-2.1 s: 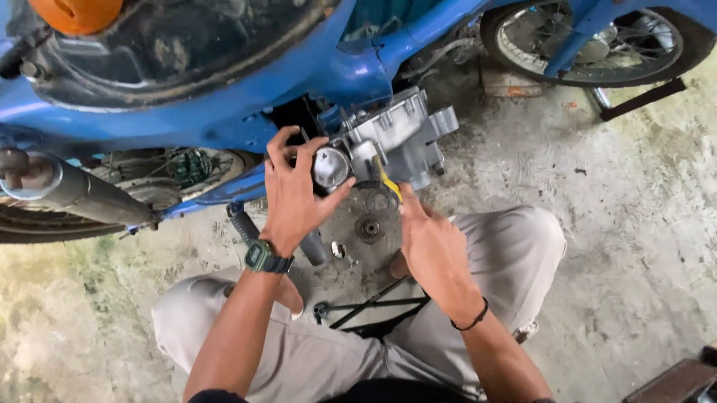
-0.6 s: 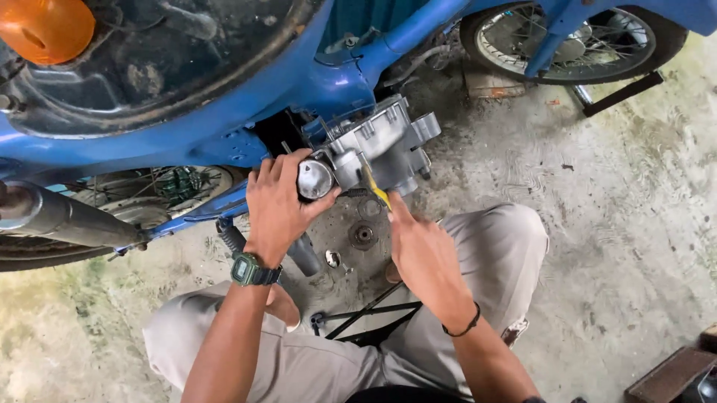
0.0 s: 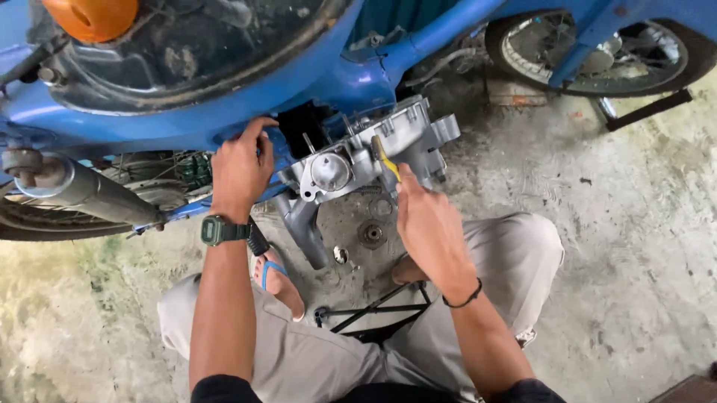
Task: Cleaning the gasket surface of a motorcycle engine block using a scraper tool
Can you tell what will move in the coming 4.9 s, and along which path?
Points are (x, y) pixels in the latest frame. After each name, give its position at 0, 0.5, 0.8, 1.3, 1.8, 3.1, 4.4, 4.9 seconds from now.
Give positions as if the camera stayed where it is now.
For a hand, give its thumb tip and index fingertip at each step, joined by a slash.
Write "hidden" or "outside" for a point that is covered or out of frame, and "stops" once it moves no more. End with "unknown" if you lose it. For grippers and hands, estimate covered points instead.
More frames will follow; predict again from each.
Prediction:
yellow-handled scraper tool: (393, 169) (393, 177) (394, 172) (396, 192) (393, 182) (367, 179) (399, 175) (418, 159)
left hand: (260, 139)/(277, 127) (289, 155)/(294, 129) (286, 154)/(290, 133) (275, 159)/(285, 140) (353, 197)/(322, 148) (356, 194)/(327, 148) stops
right hand: (405, 194)/(396, 172) (402, 201)/(399, 180) (405, 196)/(399, 176) (411, 213)/(406, 191) (406, 206)/(403, 185) (384, 204)/(378, 176) (416, 195)/(399, 180) (392, 164)/(402, 166)

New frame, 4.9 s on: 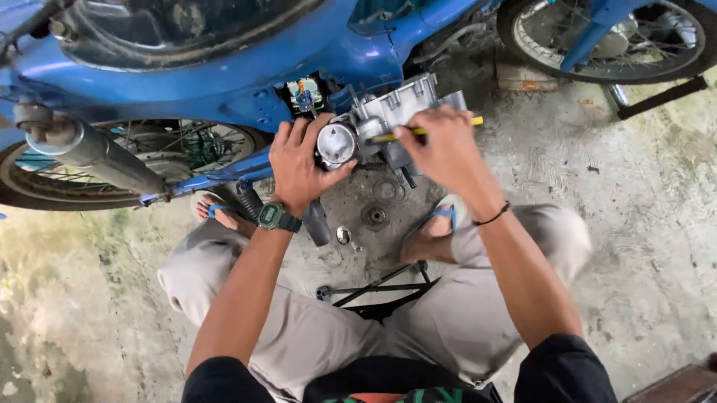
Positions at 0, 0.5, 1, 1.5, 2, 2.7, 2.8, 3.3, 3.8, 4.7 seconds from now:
left hand: (358, 160)/(332, 117) (355, 162)/(332, 118) (342, 170)/(329, 116) (349, 169)/(336, 113) (350, 169)/(335, 111) (351, 162)/(335, 110) (351, 163)/(331, 111) (271, 104)/(295, 99) (293, 132)/(296, 111) (262, 124)/(280, 109)
right hand: (397, 135)/(407, 139) (399, 129)/(412, 126) (390, 141)/(404, 151) (385, 146)/(399, 147) (384, 141)/(398, 146) (385, 134)/(395, 142) (386, 136)/(397, 145) (394, 135)/(406, 142) (396, 138)/(404, 140) (389, 150)/(400, 151)

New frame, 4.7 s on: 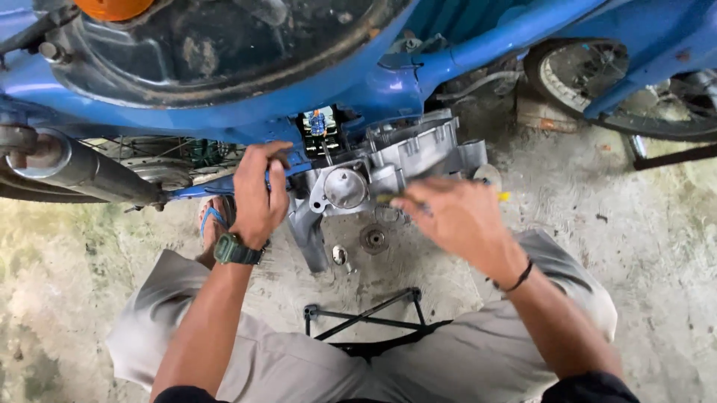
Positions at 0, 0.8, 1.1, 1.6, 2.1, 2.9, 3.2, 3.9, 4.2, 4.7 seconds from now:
yellow-handled scraper tool: (443, 197) (431, 203) (430, 204) (432, 202) (440, 189) (450, 155) (444, 163) (443, 164) (449, 156) (431, 179)
left hand: (269, 161)/(291, 145) (354, 211)/(339, 161) (353, 211)/(338, 160) (355, 210)/(340, 160) stops
right hand: (402, 203)/(413, 202) (390, 210)/(404, 208) (388, 212)/(405, 214) (387, 207)/(404, 208) (397, 201)/(416, 198) (409, 166)/(425, 175) (401, 169)/(414, 182) (404, 163)/(418, 181) (400, 166)/(416, 177) (389, 176)/(406, 194)

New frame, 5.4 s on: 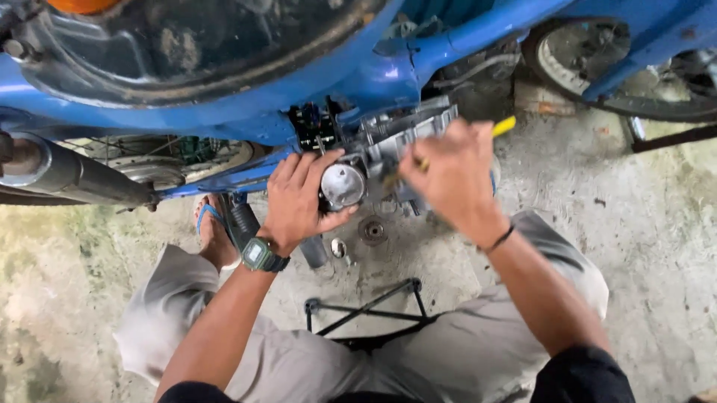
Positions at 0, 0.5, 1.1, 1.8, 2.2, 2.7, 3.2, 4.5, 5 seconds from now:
yellow-handled scraper tool: (448, 151) (451, 154) (446, 166) (452, 156) (438, 175) (445, 163) (447, 153) (446, 153) (436, 162)
left hand: (356, 207)/(342, 154) (349, 223)/(339, 153) (291, 162)/(306, 127) (279, 146)/(291, 136) (347, 224)/(330, 163) (350, 216)/(329, 162) (354, 216)/(334, 153) stops
right hand: (409, 151)/(422, 170) (412, 148)/(428, 165) (396, 168)/(415, 186) (411, 150)/(425, 168) (394, 171)/(409, 189) (402, 162)/(419, 177) (408, 142)/(421, 167) (402, 151)/(417, 167) (390, 162)/(406, 178)

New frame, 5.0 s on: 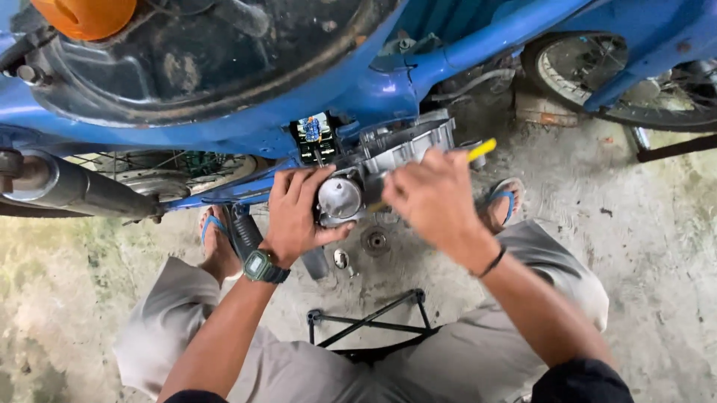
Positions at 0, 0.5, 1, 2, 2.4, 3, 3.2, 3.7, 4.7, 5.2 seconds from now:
yellow-handled scraper tool: (432, 176) (424, 187) (433, 178) (441, 164) (431, 182) (436, 178) (436, 185) (437, 186) (433, 188) (443, 180)
left hand: (355, 225)/(333, 170) (354, 227)/(332, 170) (355, 226)/(335, 168) (349, 223)/(341, 163) (351, 223)/(342, 164) (349, 224)/(342, 167) (324, 230)/(324, 159) (288, 171)/(303, 146) (265, 156)/(288, 151) (344, 233)/(335, 176)
right hand: (386, 176)/(403, 191) (378, 185)/(396, 203) (390, 175)/(407, 193) (400, 159)/(415, 180) (385, 179)/(401, 198) (390, 178)/(409, 192) (391, 181)/(408, 199) (391, 182)/(409, 198) (388, 186)/(405, 205) (400, 179)/(414, 192)

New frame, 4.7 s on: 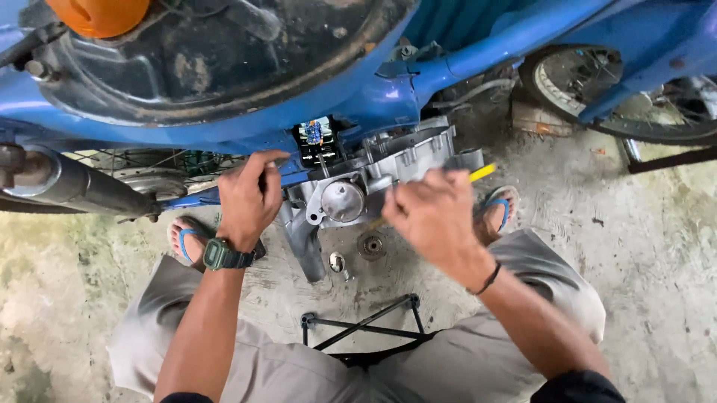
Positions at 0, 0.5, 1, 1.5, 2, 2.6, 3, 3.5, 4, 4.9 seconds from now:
yellow-handled scraper tool: (432, 197) (442, 190) (443, 183) (442, 180) (438, 186) (444, 174) (430, 194) (432, 191) (439, 185) (425, 199)
left hand: (266, 163)/(289, 158) (344, 240)/(335, 183) (347, 233)/(338, 176) (345, 232)/(337, 177) (351, 232)/(338, 177) (357, 228)/(335, 178) stops
right hand: (388, 194)/(404, 214) (400, 187)/(413, 201) (404, 179)/(419, 196) (400, 174)/(416, 194) (394, 186)/(408, 200) (408, 167)/(418, 188) (388, 189)/(404, 209) (386, 188)/(403, 205) (397, 181)/(411, 198) (381, 195)/(397, 212)

